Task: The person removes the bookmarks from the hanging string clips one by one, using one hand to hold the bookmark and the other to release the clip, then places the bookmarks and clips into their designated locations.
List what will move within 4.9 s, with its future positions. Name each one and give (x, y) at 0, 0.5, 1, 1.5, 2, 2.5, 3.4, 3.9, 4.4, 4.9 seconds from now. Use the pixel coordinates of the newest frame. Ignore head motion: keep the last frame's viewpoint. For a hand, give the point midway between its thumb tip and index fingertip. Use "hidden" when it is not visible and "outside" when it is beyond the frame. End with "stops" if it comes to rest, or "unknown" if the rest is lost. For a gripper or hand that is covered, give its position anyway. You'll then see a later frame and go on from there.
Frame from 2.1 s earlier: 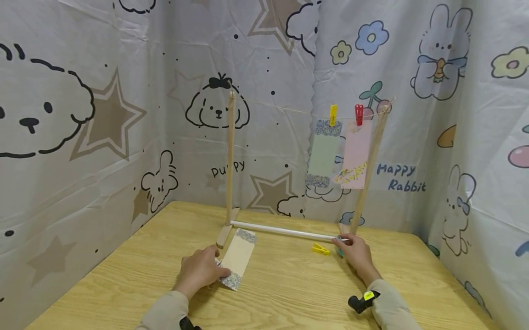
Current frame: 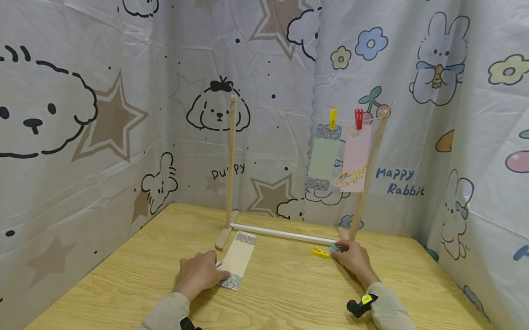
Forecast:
left hand: (224, 268) (224, 269) (224, 270) (225, 269) (224, 268) (224, 266) (226, 251) (223, 247) (236, 240) (246, 223)
right hand: (330, 247) (329, 247) (329, 248) (328, 246) (329, 246) (329, 245) (331, 241) (331, 240) (332, 229) (343, 222)

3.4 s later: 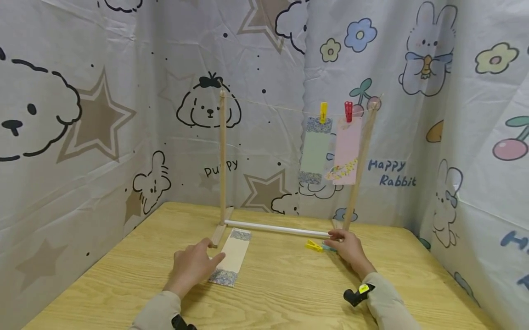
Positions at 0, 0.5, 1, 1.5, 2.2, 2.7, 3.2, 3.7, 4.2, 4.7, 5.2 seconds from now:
left hand: (220, 248) (217, 244) (230, 237) (239, 220) (249, 202) (251, 196) (258, 189) (269, 179) (278, 176) (295, 172) (304, 173)
right hand: (325, 235) (325, 234) (325, 223) (336, 216) (346, 199) (352, 191) (364, 176) (359, 165) (361, 154) (344, 139) (331, 125)

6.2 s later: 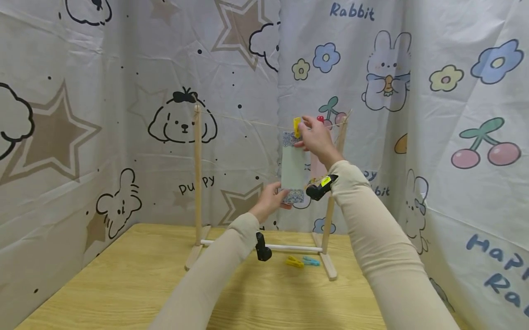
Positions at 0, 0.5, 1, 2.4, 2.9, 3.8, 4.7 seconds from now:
green bookmark with patterned ends: (293, 168) (291, 168) (288, 170) (288, 167) (287, 165) (283, 166) (280, 166)
left hand: (289, 188) (286, 188) (280, 190) (281, 184) (281, 183) (276, 185) (274, 186)

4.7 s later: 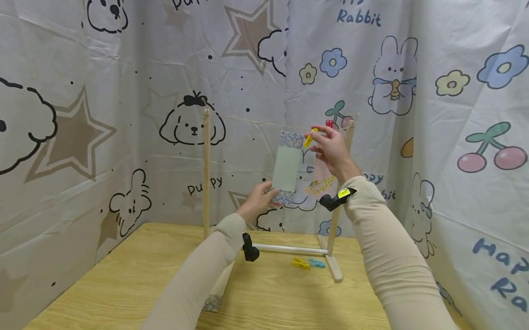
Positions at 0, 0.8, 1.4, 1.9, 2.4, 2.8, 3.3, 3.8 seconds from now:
green bookmark with patterned ends: (287, 168) (283, 170) (278, 178) (274, 181) (273, 184) (273, 185) (270, 188) (269, 190)
yellow clip: (310, 138) (311, 145) (312, 155) (312, 165) (315, 172) (312, 177) (312, 181) (311, 187)
left hand: (281, 187) (277, 189) (271, 196) (266, 199) (266, 202) (265, 204) (261, 206) (259, 207)
right hand: (310, 130) (310, 138) (310, 147) (309, 157) (312, 163) (309, 169) (308, 173) (308, 179)

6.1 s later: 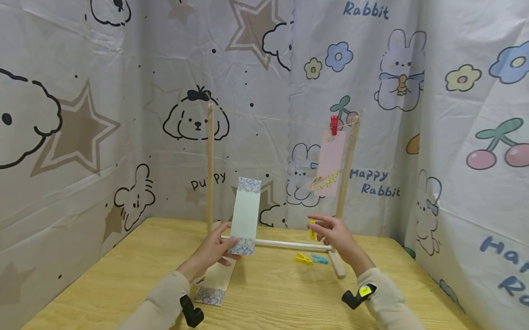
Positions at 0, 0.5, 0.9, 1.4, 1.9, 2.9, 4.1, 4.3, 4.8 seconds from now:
green bookmark with patterned ends: (246, 215) (243, 220) (243, 223) (236, 230) (226, 230) (224, 268) (222, 274) stops
yellow clip: (312, 229) (313, 241) (312, 242) (310, 255) (309, 264) (307, 268) stops
left hand: (238, 229) (238, 235) (238, 237) (229, 243) (217, 243) (216, 274) (213, 281) stops
right hand: (307, 219) (307, 229) (306, 231) (302, 238) (300, 252) (298, 256) stops

